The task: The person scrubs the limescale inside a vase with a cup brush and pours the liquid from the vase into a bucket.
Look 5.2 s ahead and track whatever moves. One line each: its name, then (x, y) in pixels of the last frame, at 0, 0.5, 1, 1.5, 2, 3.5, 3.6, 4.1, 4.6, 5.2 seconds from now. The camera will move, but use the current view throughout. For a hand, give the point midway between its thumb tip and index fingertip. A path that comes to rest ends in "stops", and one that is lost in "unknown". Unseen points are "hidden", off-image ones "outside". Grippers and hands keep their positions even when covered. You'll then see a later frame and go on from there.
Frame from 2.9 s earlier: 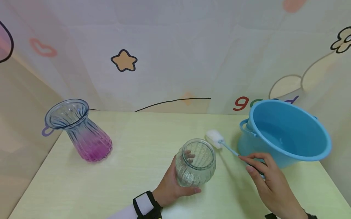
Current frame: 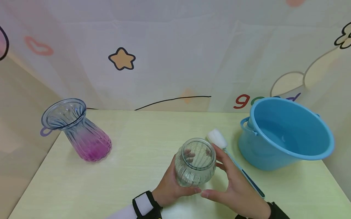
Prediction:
right hand: (206, 162) (200, 155) (199, 155) (198, 155) (199, 156) (199, 156) (199, 156) (199, 157) (198, 157) (197, 159)

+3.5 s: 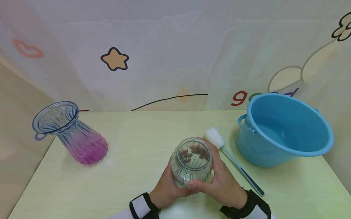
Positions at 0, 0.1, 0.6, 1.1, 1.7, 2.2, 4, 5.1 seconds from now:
clear ribbed glass vase: (191, 165) (192, 166) (191, 165) (191, 165) (191, 165) (191, 164) (241, 127) (247, 120)
left hand: (192, 163) (192, 163) (193, 163) (193, 163) (193, 164) (192, 163) (205, 136) (222, 115)
right hand: (195, 156) (196, 156) (196, 156) (195, 157) (194, 159) (193, 158) (250, 124) (246, 128)

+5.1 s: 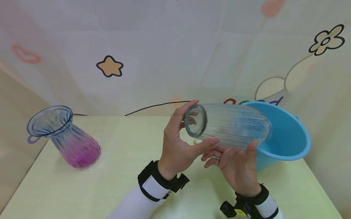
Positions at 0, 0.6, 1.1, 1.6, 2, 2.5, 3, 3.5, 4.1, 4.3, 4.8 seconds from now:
clear ribbed glass vase: (229, 125) (232, 124) (232, 123) (231, 122) (231, 122) (231, 122) (231, 123) (233, 123) (219, 128) (200, 125) (166, 119)
left hand: (207, 120) (212, 119) (215, 117) (209, 114) (211, 117) (211, 117) (211, 117) (210, 120) (202, 138) (191, 138) (170, 131)
right hand: (230, 132) (233, 131) (234, 129) (234, 130) (233, 130) (231, 132) (233, 130) (239, 126) (218, 131) (201, 127) (171, 118)

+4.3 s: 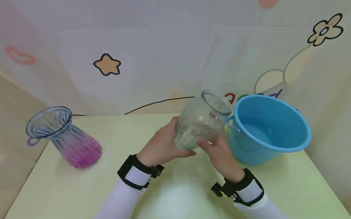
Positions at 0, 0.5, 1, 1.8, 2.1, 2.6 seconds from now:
clear ribbed glass vase: (201, 120) (166, 116) (134, 113) (116, 115) (112, 115) hidden
left hand: (192, 134) (171, 128) (146, 121) (124, 119) (119, 120) unknown
right hand: (202, 122) (172, 115) (145, 111) (129, 111) (127, 112) unknown

